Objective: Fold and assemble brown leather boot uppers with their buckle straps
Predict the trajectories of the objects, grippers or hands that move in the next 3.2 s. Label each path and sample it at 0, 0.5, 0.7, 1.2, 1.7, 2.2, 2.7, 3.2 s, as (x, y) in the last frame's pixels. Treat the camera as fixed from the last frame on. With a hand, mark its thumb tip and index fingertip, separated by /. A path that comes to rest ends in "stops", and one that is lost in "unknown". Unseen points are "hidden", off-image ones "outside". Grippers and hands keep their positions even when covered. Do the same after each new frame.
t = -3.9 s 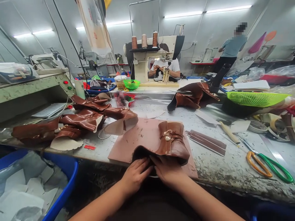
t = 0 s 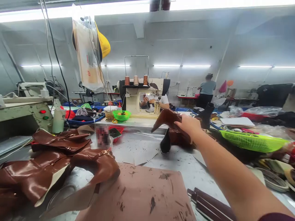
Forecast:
brown leather boot upper: (171, 126) (174, 135) stops
brown leather boot upper: (97, 172) (97, 172) (97, 172) (120, 220) outside outside outside outside
brown leather strip: hidden hidden hidden hidden hidden (223, 214) outside outside
right hand: (175, 124)/(179, 122) (172, 134)/(173, 130) (169, 165)/(166, 159) outside outside (200, 208)/(195, 204) outside unknown

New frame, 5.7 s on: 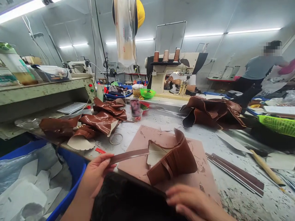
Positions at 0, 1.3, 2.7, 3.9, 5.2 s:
brown leather boot upper: (171, 161) (176, 164) (177, 173) (186, 178) (189, 161)
brown leather strip: (129, 155) (151, 175) (165, 184) (184, 187) (178, 166)
left hand: (114, 160)/(112, 156) (151, 183)/(152, 173) (165, 200)/(170, 199) (183, 203)/(179, 206) (167, 174)/(168, 177)

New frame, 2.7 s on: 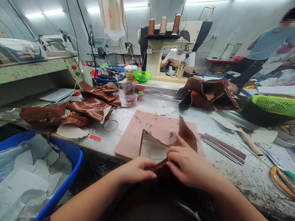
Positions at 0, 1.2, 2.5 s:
brown leather boot upper: (171, 153) (180, 157) (183, 142)
brown leather strip: (159, 165) (177, 165) (172, 147)
left hand: (159, 178)/(164, 176) (176, 179)/(172, 181) (162, 155)/(162, 158)
right hand: (170, 162)/(172, 169) (187, 163)/(181, 155) (190, 142)/(186, 140)

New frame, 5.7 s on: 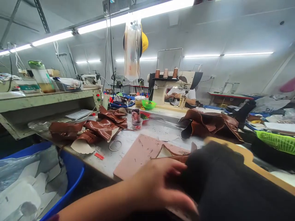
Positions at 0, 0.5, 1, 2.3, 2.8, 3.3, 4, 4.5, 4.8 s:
brown leather boot upper: (173, 153) (173, 153) (173, 153) (176, 161) (164, 169) (150, 176) (159, 170) (175, 173) (186, 183)
black boot lining with tan trim: (230, 181) (190, 187) (198, 187) (243, 193) (210, 177) (184, 163) (140, 175) (185, 164) (196, 169)
left hand: (190, 201)/(184, 163) (192, 181)/(191, 166) (206, 211)/(204, 159) (172, 157)/(172, 162) unknown

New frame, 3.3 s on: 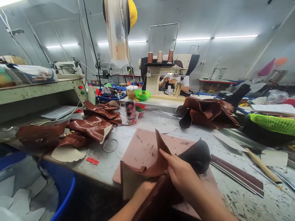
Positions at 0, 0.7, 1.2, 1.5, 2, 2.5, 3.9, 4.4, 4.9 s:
brown leather boot upper: (157, 181) (167, 174) (192, 181) (219, 203) (211, 193) (210, 194) (215, 210) (218, 214) outside
black boot lining with tan trim: (194, 161) (147, 187) (202, 167) (230, 181) (210, 156) (212, 154) (216, 183) (214, 175) (219, 183)
left hand: (167, 188)/(168, 189) (139, 216)/(149, 210) (196, 189)/(196, 185) outside (212, 205)/(215, 211) (197, 184)/(203, 194) outside outside outside
right hand: (170, 168)/(156, 152) (184, 162)/(180, 150) outside unknown

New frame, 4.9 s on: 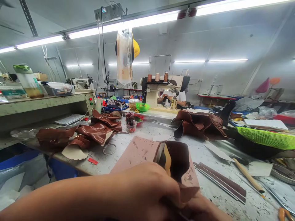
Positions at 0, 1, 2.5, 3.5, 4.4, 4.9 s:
brown leather boot upper: (180, 192) (172, 186) (197, 211) (198, 216) (190, 216) (183, 206)
black boot lining with tan trim: (175, 163) (173, 152) (184, 165) (197, 175) (193, 176) (201, 181)
left hand: (167, 213)/(176, 214) (175, 186)/(173, 179) (191, 216)/(194, 213) (183, 197)/(180, 194) (186, 199)/(180, 192) (190, 191)/(184, 185)

